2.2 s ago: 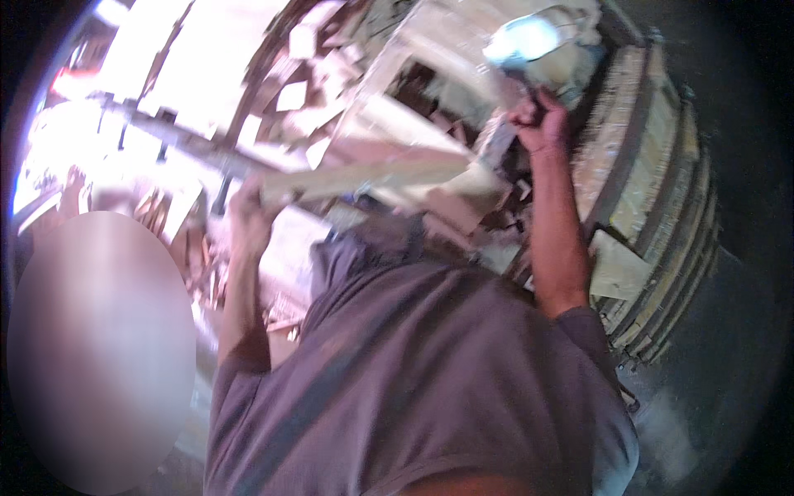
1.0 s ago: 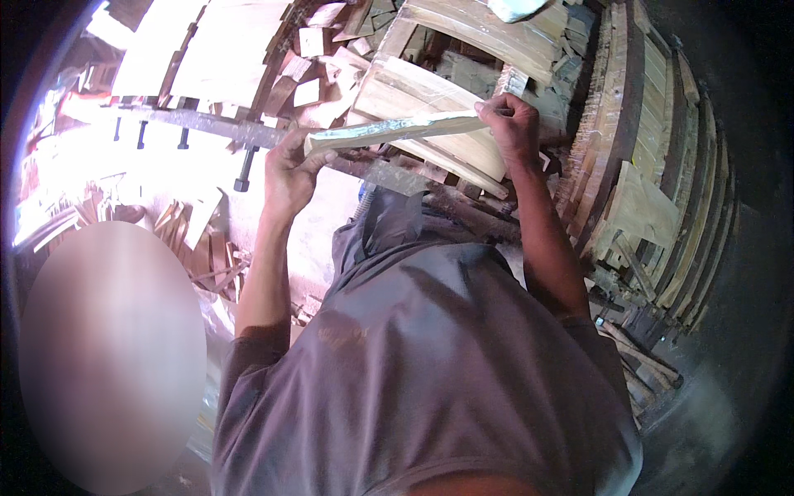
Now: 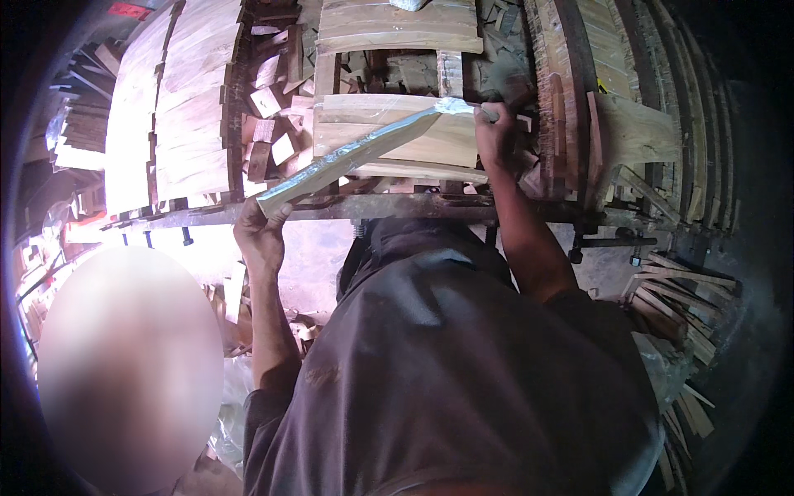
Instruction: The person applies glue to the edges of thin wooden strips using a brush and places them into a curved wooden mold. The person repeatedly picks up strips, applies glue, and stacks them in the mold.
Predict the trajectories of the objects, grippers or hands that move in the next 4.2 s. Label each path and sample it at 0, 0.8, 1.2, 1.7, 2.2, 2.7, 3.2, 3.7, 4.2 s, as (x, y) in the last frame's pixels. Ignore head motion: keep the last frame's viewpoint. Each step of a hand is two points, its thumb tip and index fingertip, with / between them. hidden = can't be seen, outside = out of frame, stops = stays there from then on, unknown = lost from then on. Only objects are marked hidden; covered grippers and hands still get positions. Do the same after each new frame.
glue brush: (466, 109) (320, 176) (342, 152) (428, 136) (460, 128) (335, 199) (448, 117) (467, 130) (282, 147)
thin curved wooden strip: (357, 154) (340, 169) (345, 167) (350, 159) (365, 158) (369, 155) (348, 157) (338, 144) (329, 134)
left hand: (290, 207)/(279, 193) (302, 207)/(291, 193) (303, 206)/(291, 194) (305, 198)/(290, 186) (309, 203)/(294, 190) (308, 202)/(293, 186) (297, 201)/(283, 186) (273, 183)/(264, 168) (270, 166)/(263, 150)
right hand: (475, 109)/(484, 109) (345, 169)/(344, 163) (373, 154)/(370, 144) (450, 146)/(440, 143) (475, 120)/(477, 128) (356, 202)/(378, 198) (465, 118)/(473, 119) (485, 138)/(489, 137) (311, 173)/(294, 160)

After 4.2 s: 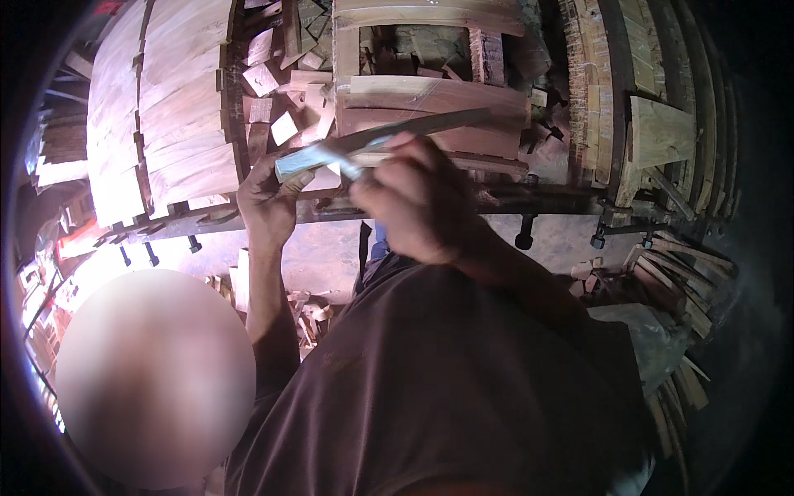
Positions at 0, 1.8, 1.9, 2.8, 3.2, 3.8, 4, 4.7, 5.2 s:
glue brush: (345, 165) (561, 148) (562, 149) (567, 169) (567, 171) (550, 58) outside outside (452, 1)
thin curved wooden strip: (385, 136) (431, 44) (430, 45) (424, 39) stops
thin curved wooden strip: hidden (444, 98) (444, 98) (437, 82) (421, 118) (407, 135) (376, 164) (382, 178) (377, 175)
left hand: (307, 175)/(296, 155) (438, 62)/(444, 45) (439, 62)/(445, 45) (434, 84)/(433, 70) (393, 124)/(401, 105) (321, 183)/(321, 169) (320, 230)/(307, 226) (349, 267)/(329, 264) (343, 259)/(321, 253)
right hand: (384, 196)/(369, 186) (578, 163)/(584, 159) (577, 164)/(584, 159) (580, 186)/(588, 183) (582, 191)/(588, 189) (569, 67)/(572, 70) outside outside outside/(463, 1)

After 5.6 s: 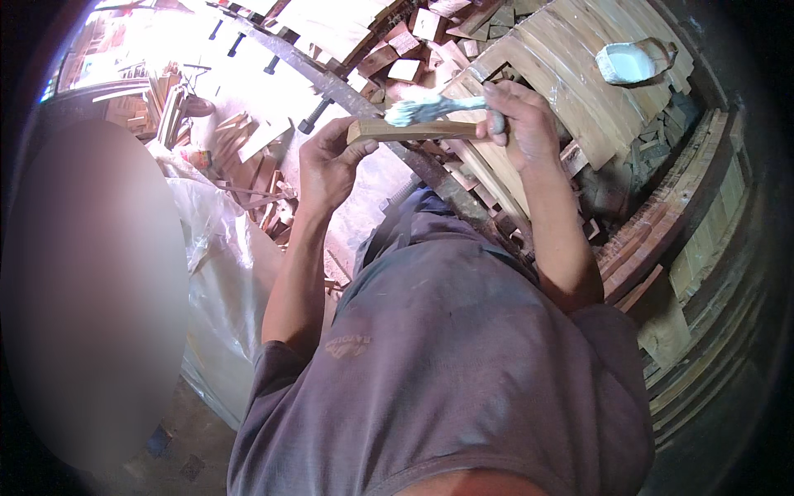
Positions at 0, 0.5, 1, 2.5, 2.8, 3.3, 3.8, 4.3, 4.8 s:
glue brush: (440, 109) (447, 121) (506, 127) (422, 120) (391, 120) (573, 132) (625, 68) (633, 81) (471, 87)
thin curved wooden strip: (419, 130) (416, 135) (430, 133) (412, 132) (415, 130) (426, 130) (430, 125) (431, 115) (419, 113)
left hand: (375, 144)/(366, 124) (367, 150)/(360, 131) (361, 149)/(353, 131) (362, 145)/(353, 127) (361, 142)/(353, 126) (348, 144)/(342, 127) (352, 135)/(346, 126) (350, 116)/(344, 111) (353, 121)/(344, 102)
right hand: (491, 90)/(490, 100) (478, 105)/(484, 115) (525, 118)/(527, 124) (442, 126)/(445, 116) (427, 125)/(428, 115) (589, 139)/(594, 140) (633, 67)/(641, 89) (638, 84)/(633, 91) (514, 78)/(512, 90)

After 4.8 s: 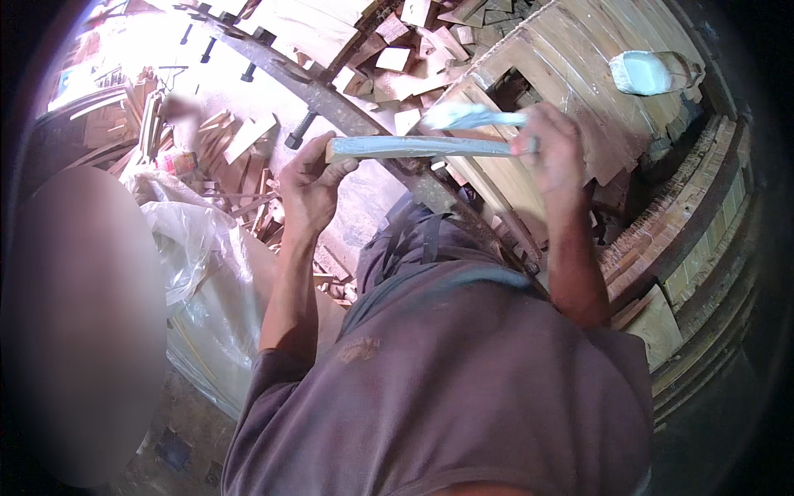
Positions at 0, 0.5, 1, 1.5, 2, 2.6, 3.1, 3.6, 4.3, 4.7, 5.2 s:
glue brush: (484, 118) (405, 148) (410, 155) (536, 157) (545, 163) (536, 188) (558, 302) (550, 322) stops
thin curved wooden strip: (424, 146) (409, 160) (412, 164) (424, 164) (429, 167) (478, 147) (546, 130) (550, 125) stops
left hand: (350, 161)/(338, 135) (359, 170)/(345, 142) (359, 175)/(343, 145) (348, 178)/(334, 152) (349, 181)/(339, 159) (383, 132)/(385, 121) (500, 75)/(499, 78) (547, 118)/(551, 120) (542, 118)/(543, 123) (534, 129)/(532, 124) (497, 151)/(510, 139)
right hand: (534, 110)/(530, 123) (458, 142)/(455, 144) (450, 152)/(451, 149) (552, 166)/(555, 165) (558, 171)/(560, 170) (553, 216)/(554, 212) (555, 331)/(554, 329) (546, 348)/(543, 349) (546, 346)/(544, 346) (546, 350)/(551, 346) (543, 352)/(548, 350)

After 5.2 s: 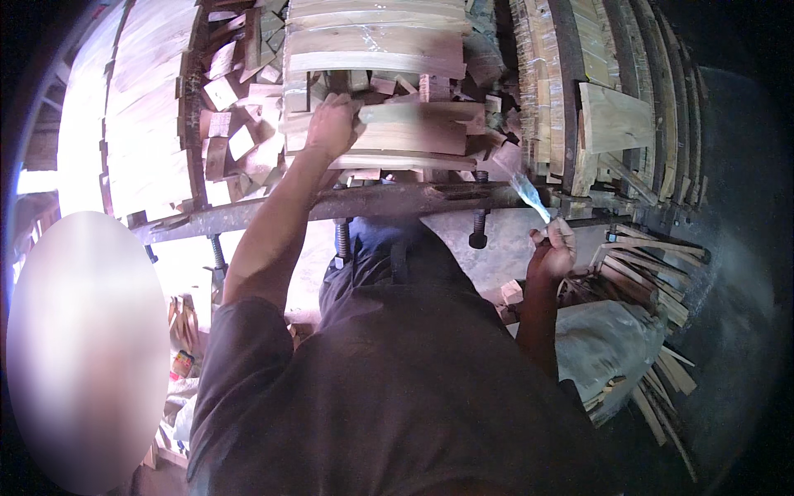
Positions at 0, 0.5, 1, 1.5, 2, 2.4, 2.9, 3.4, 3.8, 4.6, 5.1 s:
glue brush: (533, 201) (514, 112) outside outside (375, 20) (282, 218) (343, 191) (386, 133) (403, 122) (296, 247) (286, 231)
thin curved wooden strip: (385, 113) (358, 128) (314, 186) (300, 191) (286, 205) (290, 243) (316, 251) (326, 237) (327, 231) (308, 251) (306, 228)
left hand: (357, 127)/(357, 108) (281, 165)/(282, 159) (263, 262)/(255, 253) (227, 257)/(216, 253) (239, 264)/(227, 251) (265, 285)/(252, 267) (287, 302)/(271, 286) (286, 303)/(271, 286) (281, 299)/(267, 284) (282, 296)/(269, 289) (263, 280)/(250, 271)
right hand: (554, 227)/(557, 221) (539, 132)/(537, 126) outside outside (402, 7)/(401, 23) (308, 160)/(320, 175) (369, 158)/(371, 163) (403, 115)/(407, 120) (418, 114)/(423, 112) (339, 222)/(333, 213) (335, 212)/(325, 207)

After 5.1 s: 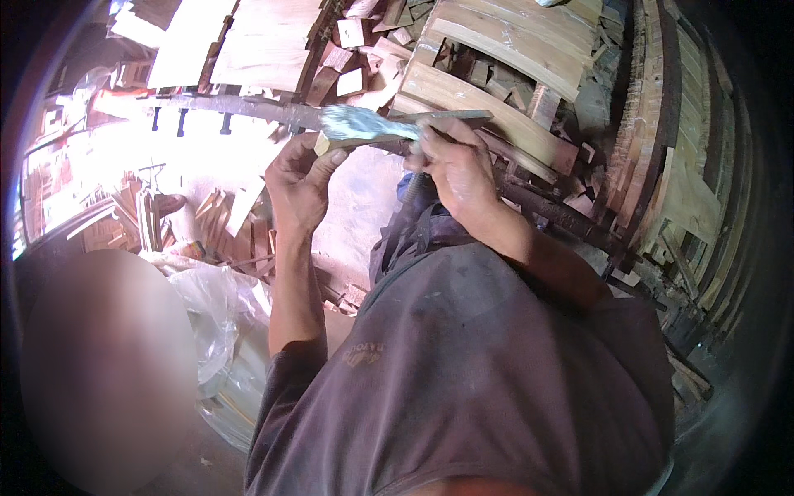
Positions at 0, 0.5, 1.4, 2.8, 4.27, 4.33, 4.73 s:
glue brush: (382, 126) (427, 124) (473, 120) (506, 121) (465, 79) (512, 95) (583, 155)
thin curved wooden strip: (403, 128) (392, 117) (391, 102) (398, 85) (387, 82) (394, 91) (487, 79)
left hand: (339, 153)/(333, 140) (324, 146)/(319, 135) (311, 119)/(310, 95) (316, 110)/(315, 97) (312, 111)/(312, 95) (313, 106)/(315, 91) (414, 48)/(420, 50)
right hand: (433, 130)/(425, 125) (473, 120)/(468, 128) (496, 127)/(494, 130) (522, 139)/(513, 146) (508, 84)/(513, 91) (541, 99)/(544, 108) (603, 175)/(598, 175)

